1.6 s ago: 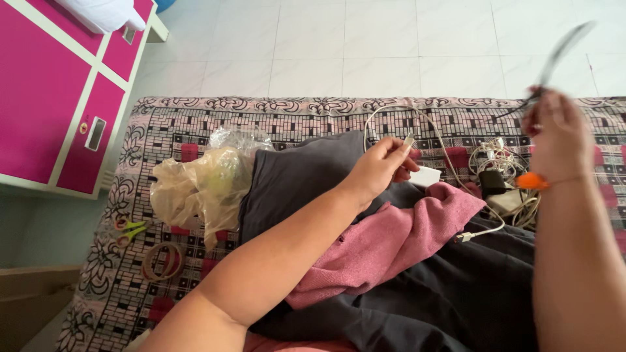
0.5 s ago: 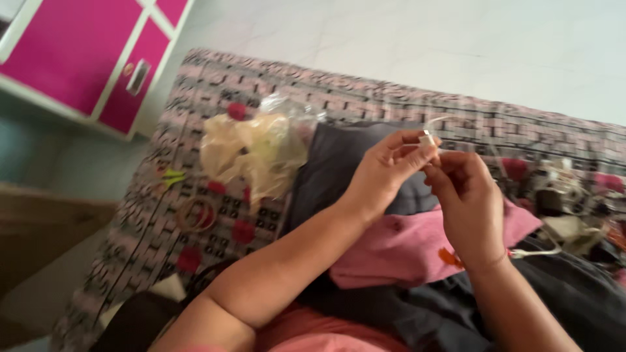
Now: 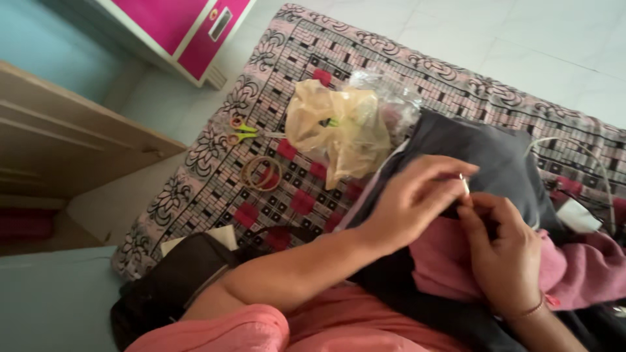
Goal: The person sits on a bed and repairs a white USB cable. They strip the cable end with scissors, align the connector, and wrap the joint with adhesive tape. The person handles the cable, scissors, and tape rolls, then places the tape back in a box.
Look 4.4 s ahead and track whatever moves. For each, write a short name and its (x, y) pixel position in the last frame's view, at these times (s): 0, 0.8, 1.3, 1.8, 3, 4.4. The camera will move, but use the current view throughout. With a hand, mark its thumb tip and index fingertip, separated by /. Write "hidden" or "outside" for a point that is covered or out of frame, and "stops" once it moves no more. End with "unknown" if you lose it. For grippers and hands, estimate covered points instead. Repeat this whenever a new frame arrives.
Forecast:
white USB cable: (465, 188) (452, 187) (453, 188) (459, 187) (484, 185) (491, 184)
nested adhesive tape rolls: (261, 173) (291, 157) (293, 143) (278, 162) (288, 180) (288, 180)
left hand: (452, 186)/(462, 170) (300, 166)/(295, 160) (309, 161)/(297, 150) (315, 175)/(297, 177) (490, 182)/(495, 180) (493, 183)/(498, 184)
right hand: (467, 207)/(472, 200) (455, 207)/(463, 199) (457, 209)/(466, 200) (461, 206)/(470, 194) (494, 206)/(495, 196) (492, 204)/(505, 195)

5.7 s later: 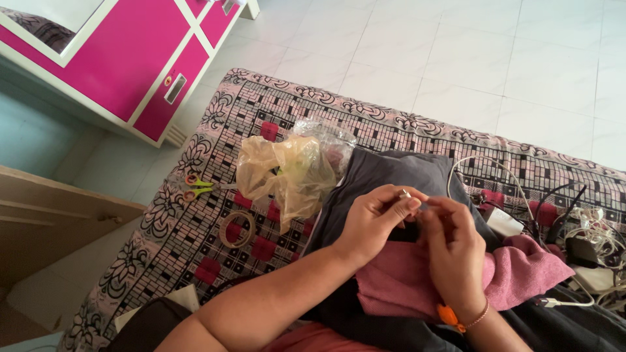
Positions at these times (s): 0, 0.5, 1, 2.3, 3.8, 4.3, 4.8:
white USB cable: (411, 200) (406, 200) (406, 200) (412, 211) (481, 204) (520, 196) (520, 199)
left hand: (413, 202)/(421, 200) (408, 199)/(418, 198) (408, 196)/(417, 196) (409, 199)/(417, 204) (487, 191)/(491, 198) (509, 195)/(526, 198) (514, 201)/(521, 201)
right hand: (424, 214)/(428, 205) (412, 219)/(424, 206) (416, 219)/(427, 213) (411, 224)/(425, 217) (473, 226)/(469, 214) (516, 217)/(508, 203) (534, 215)/(519, 206)

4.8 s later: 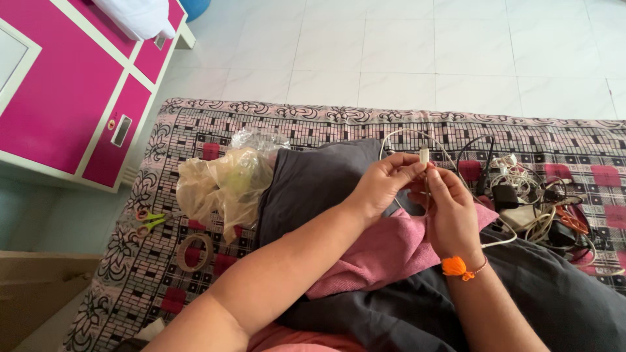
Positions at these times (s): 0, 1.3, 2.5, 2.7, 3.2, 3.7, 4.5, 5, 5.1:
white USB cable: (424, 162) (244, 190) (452, 168) (444, 171) (433, 168) (430, 167) (417, 160) stops
black neckband cable: (479, 156) (479, 156) (479, 156) (479, 156) (479, 156) (479, 156) (475, 148) (581, 100) outside
green-handled scissors: (156, 219) (153, 217) (416, 195) (413, 196) (407, 200) (401, 201) (398, 198) stops
left hand: (418, 165)/(427, 164) (159, 218)/(156, 204) (444, 169)/(458, 169) (441, 172)/(451, 170) (430, 170)/(440, 170) (424, 167)/(437, 168) (411, 163)/(423, 168) stops
right hand: (437, 174)/(425, 168) (254, 198)/(252, 193) (466, 185)/(466, 174) (460, 189)/(464, 179) (475, 190)/(471, 183) (546, 170)/(550, 146) (478, 173)/(475, 172) (586, 126)/(574, 131) outside

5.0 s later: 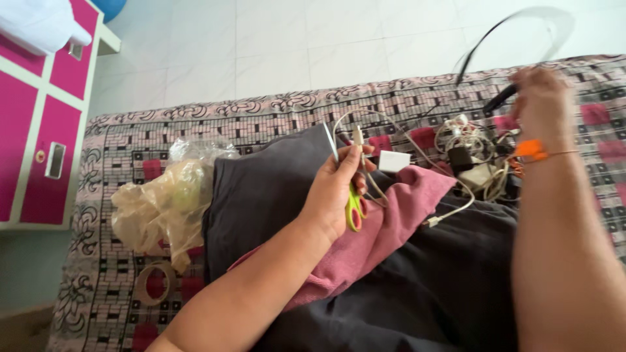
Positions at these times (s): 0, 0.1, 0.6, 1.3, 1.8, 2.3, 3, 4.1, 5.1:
white USB cable: (360, 145) (359, 144) (364, 145) (360, 142) (364, 143) (358, 147) (372, 155) (371, 147) (405, 160)
black neckband cable: (514, 54) (567, 48) (542, 146) (563, 125) stops
green-handled scissors: (348, 188) (350, 189) (362, 186) (357, 180) (361, 181) (358, 184) (354, 197) (461, 148) (413, 157)
tangled bundle of chargers and earphones: (477, 164) (477, 164) (477, 164) (546, 155) (548, 180) stops
left hand: (354, 150)/(366, 153) (355, 150)/(367, 153) (358, 152)/(370, 154) (354, 152)/(365, 153) (357, 153)/(369, 153) (351, 153)/(364, 154) (361, 154)/(374, 153) (367, 159)/(374, 147) (390, 172)/(391, 162)
right hand: (524, 77)/(515, 83) (584, 58)/(577, 66) (541, 134)/(565, 120) (508, 157)/(513, 156) (450, 151)/(447, 145) (425, 147)/(433, 133) (382, 185)/(386, 166) (461, 155)/(469, 144) (418, 164)/(417, 152)

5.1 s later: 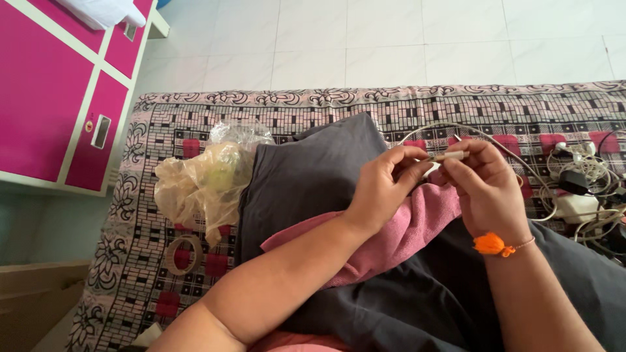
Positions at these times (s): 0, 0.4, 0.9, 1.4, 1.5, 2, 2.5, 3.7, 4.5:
white USB cable: (442, 156) (448, 168) (444, 174) (446, 176) (446, 176) (449, 178) (448, 178) (448, 179) (430, 150)
left hand: (426, 167)/(427, 157) (430, 170)/(431, 159) (432, 174)/(434, 164) (434, 175)/(435, 165) (435, 175)/(436, 165) (437, 179)/(438, 166) (440, 181)/(441, 168) (438, 178)/(452, 173) (416, 162)/(418, 157)
right hand: (454, 161)/(455, 149) (448, 179)/(455, 160) (445, 181)/(453, 169) (447, 181)/(456, 169) (446, 181)/(456, 169) (448, 184)/(456, 171) (451, 183)/(458, 173) (457, 180)/(459, 170) (416, 178)/(425, 161)

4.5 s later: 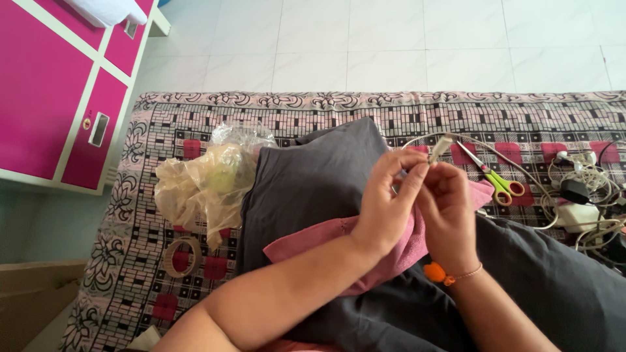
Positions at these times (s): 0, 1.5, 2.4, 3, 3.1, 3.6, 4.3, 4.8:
white USB cable: (435, 156) (432, 181) (441, 176) (435, 172) stops
left hand: (422, 169)/(423, 164) (421, 175)/(415, 169) (436, 184)/(438, 176) (429, 180)/(437, 171) (429, 179)/(438, 169) (429, 179)/(437, 169) (426, 181)/(433, 172) (424, 179)/(432, 175)
right hand: (420, 184)/(429, 167) (446, 195)/(445, 182) (457, 186)/(452, 181) (454, 186)/(449, 174) (454, 185)/(449, 174) (454, 186)/(449, 174) (437, 190)/(447, 177) (441, 184)/(446, 176)

